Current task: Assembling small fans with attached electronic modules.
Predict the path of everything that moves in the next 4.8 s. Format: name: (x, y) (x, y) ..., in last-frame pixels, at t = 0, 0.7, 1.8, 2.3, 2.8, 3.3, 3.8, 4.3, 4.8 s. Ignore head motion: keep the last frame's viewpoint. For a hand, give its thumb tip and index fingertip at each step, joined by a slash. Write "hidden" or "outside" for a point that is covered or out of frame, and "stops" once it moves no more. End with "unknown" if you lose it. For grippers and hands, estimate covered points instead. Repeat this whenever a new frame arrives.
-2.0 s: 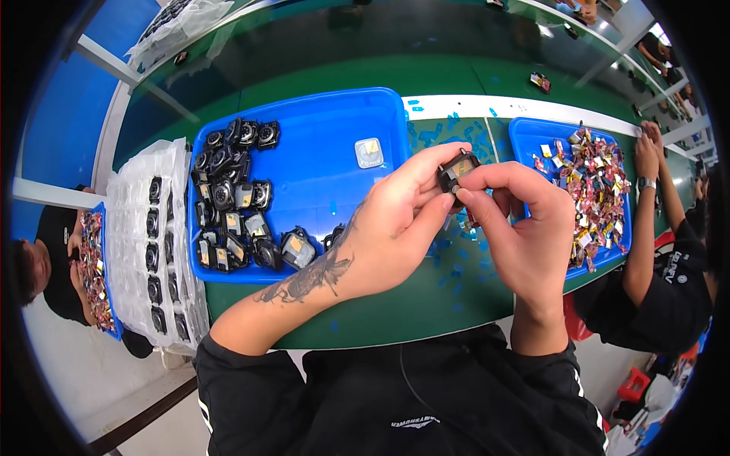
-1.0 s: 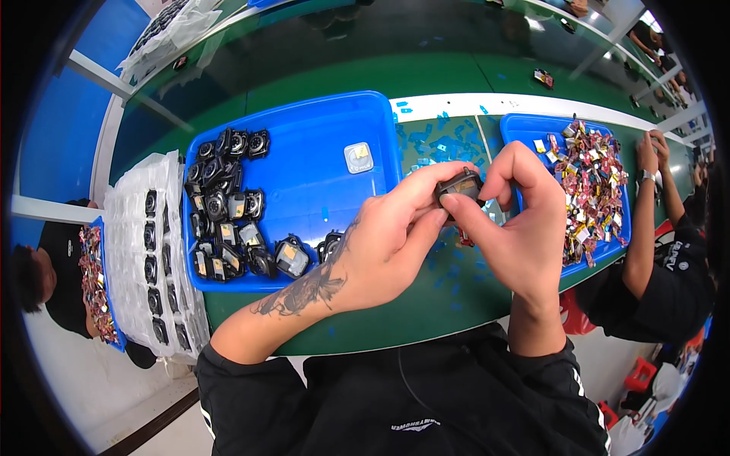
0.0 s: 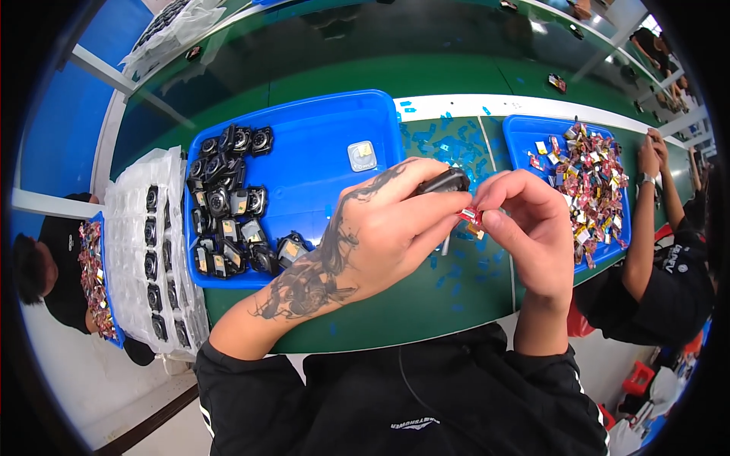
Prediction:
black plastic fan housing: (443, 182) (455, 201) (453, 194) (447, 74) (463, 59) (559, 63) stops
red circuit board with battery: (470, 218) (469, 209) (455, 221) (439, 82) (453, 61) (547, 62) stops
black plastic fan housing: hidden hidden hidden (381, 243) (381, 243) (375, 263) (492, 250) (520, 186) (488, 176)
left hand: (441, 210)/(463, 192) (451, 223)/(472, 185) (449, 218)/(469, 164) (325, 177)/(322, 150) outside unknown
right hand: (485, 216)/(485, 204) (472, 212)/(489, 185) (462, 208)/(483, 177) (463, 79)/(462, 58) (453, 62)/(460, 48) (380, 253)/(378, 228) (485, 247)/(494, 195) (544, 219)/(549, 195) (595, 187)/(609, 161)

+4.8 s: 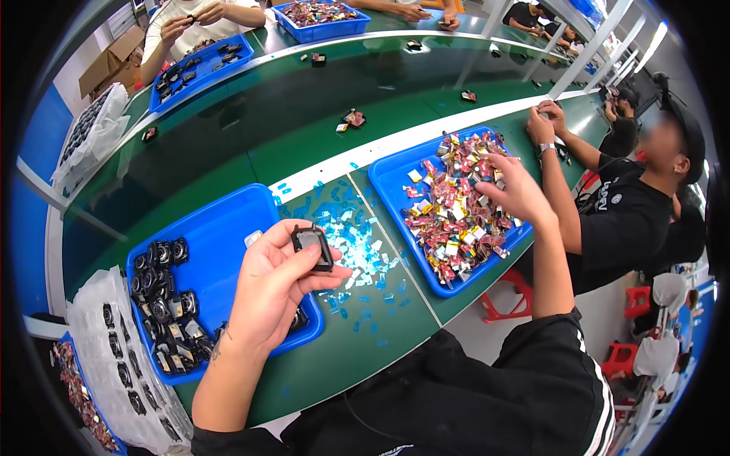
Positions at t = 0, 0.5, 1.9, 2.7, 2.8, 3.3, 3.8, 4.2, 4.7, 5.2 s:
black plastic fan housing: (313, 247) (313, 251) (303, 242) (300, 242) (298, 237) (298, 242) (304, 243) (303, 245) (299, 241) (303, 251)
red circuit board with battery: hidden (452, 201) (366, 267) (350, 268) (351, 266) (349, 261) (337, 271) (349, 271) (349, 266) (353, 265)
left hand: (313, 240)/(317, 234) (316, 244)/(320, 234) (358, 271)/(352, 256) (338, 270)/(338, 267) (338, 271)/(334, 265) (346, 272)/(341, 257) (340, 276)/(333, 264) (333, 275)/(330, 264) (341, 275)/(334, 266) (306, 260)/(309, 232)
right hand: (484, 185)/(491, 154) (462, 206)/(454, 188) (369, 258)/(361, 247) (351, 281)/(343, 249) (353, 279)/(351, 261) (350, 274)/(351, 262) (352, 268)/(354, 258) (354, 264)/(357, 269) (358, 258)/(355, 241) (362, 262)/(350, 249)

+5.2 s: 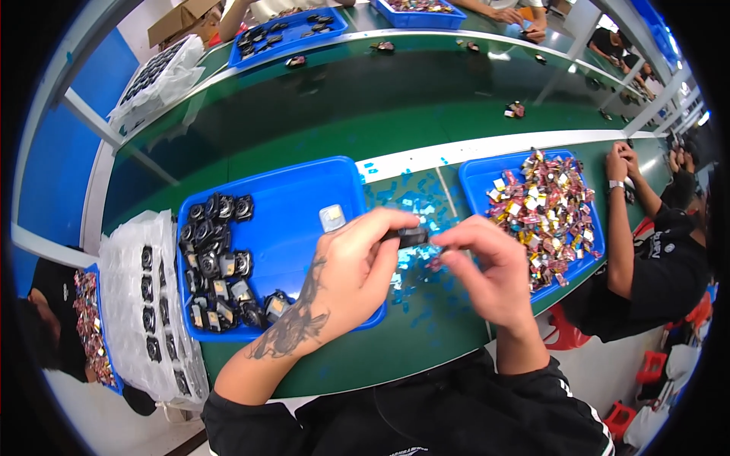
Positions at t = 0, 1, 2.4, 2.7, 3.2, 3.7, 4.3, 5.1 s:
black plastic fan housing: (407, 237) (429, 229) (444, 242) (434, 230) (432, 225) (431, 243) (414, 262) (429, 240)
red circuit board with battery: (436, 261) (436, 262) (433, 277) (429, 275) (443, 254) (444, 269) (436, 263) (429, 261)
left hand: (389, 245)/(399, 218) (419, 250)/(424, 217) (420, 262)/(430, 225) (417, 245)/(423, 214) (417, 255)/(414, 191) (418, 270)/(437, 248) (417, 273)/(422, 262) (420, 258)/(429, 215)
right hand: (444, 260)/(437, 244) (444, 246)/(438, 229) (444, 255)/(460, 254) (430, 260)/(455, 238) (440, 271)/(447, 237) (464, 270)/(459, 249) (445, 264)/(448, 242) (430, 255)/(442, 207)

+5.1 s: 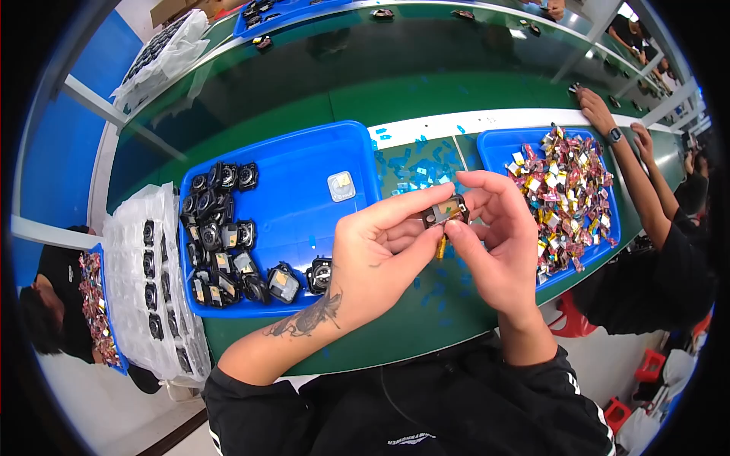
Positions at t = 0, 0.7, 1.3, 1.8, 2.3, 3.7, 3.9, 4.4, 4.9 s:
black plastic fan housing: (445, 212) (435, 200) (432, 195) (437, 205) (422, 83) (469, 82) stops
red circuit board with battery: (444, 235) (445, 221) (441, 213) (448, 228) (423, 93) (463, 79) stops
black plastic fan housing: hidden hidden hidden hidden hidden (443, 245) (420, 214) (410, 197) (420, 204)
red circuit board with battery: hidden hidden hidden hidden hidden hidden hidden (548, 192) (463, 234)
left hand: (433, 231)/(444, 185) (435, 231)/(440, 173) (434, 226)/(435, 166) (433, 223)/(440, 178) (308, 184)/(298, 162) (443, 240)/(448, 228) (429, 209)/(422, 205) (432, 209)/(440, 175) (451, 249)/(451, 233)
right hand: (444, 229)/(458, 177) (468, 197)/(476, 186) (460, 215)/(473, 177) (453, 216)/(469, 169) (435, 93)/(436, 71) (513, 213)/(514, 192) (555, 177)/(561, 172) (562, 186)/(562, 177) (468, 230)/(474, 217)

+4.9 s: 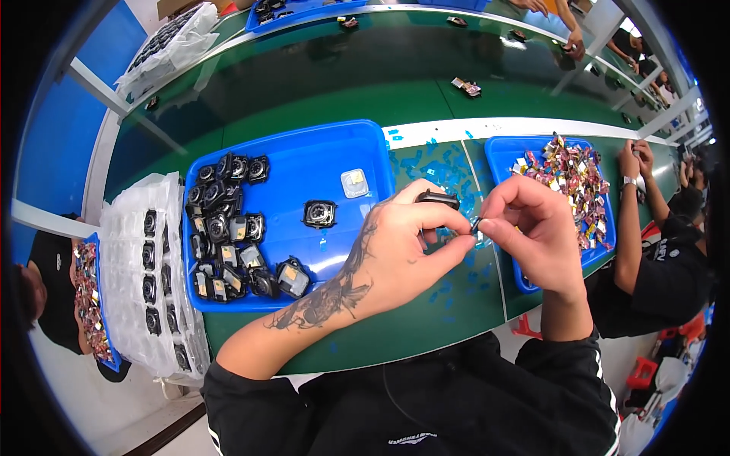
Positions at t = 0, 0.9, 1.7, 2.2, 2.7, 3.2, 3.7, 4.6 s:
black plastic fan housing: (437, 202) (430, 204) (451, 199) (449, 200) (441, 187) (445, 202) (448, 215) (454, 222)
red circuit board with battery: (477, 231) (485, 241) (452, 238) (448, 239) (450, 225) (460, 237) (463, 235) (467, 228)
left hand: (466, 246)/(466, 230) (450, 221)/(462, 204) (448, 229)/(459, 177) (447, 230)/(459, 177) (431, 218)/(460, 187) (444, 235)/(465, 219) (448, 243)/(460, 222) (453, 238)/(470, 200)
right hand: (482, 228)/(488, 216) (497, 235)/(503, 219) (456, 219)/(461, 211) (458, 214)/(473, 205) (472, 233)/(475, 218) (479, 232)/(478, 222) (466, 239)/(479, 213) (464, 227)/(484, 201)

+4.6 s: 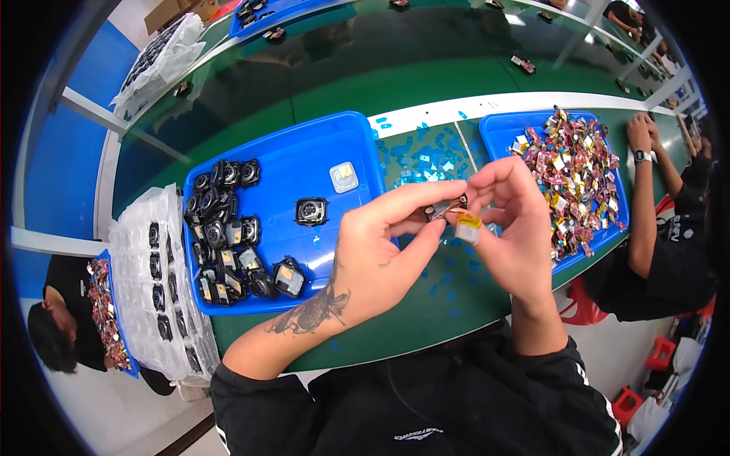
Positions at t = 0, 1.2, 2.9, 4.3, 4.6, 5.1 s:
black plastic fan housing: (445, 209) (482, 65) stops
red circuit board with battery: (459, 214) (478, 61) stops
black plastic fan housing: (310, 211) (313, 187) (381, 173) (416, 183) (376, 187) (346, 162)
red circuit board with battery: hidden hidden (533, 133) (454, 205) (495, 139) hidden
left hand: (440, 228)/(455, 186) (305, 188)/(305, 176) (389, 163)/(392, 143) (442, 202)/(453, 208) (398, 188)/(390, 155) (347, 143)/(340, 134)
right hand: (454, 214)/(473, 185) (513, 87)/(512, 83) (542, 118)/(541, 121) (460, 220)/(457, 190) (526, 135)/(524, 106) unknown

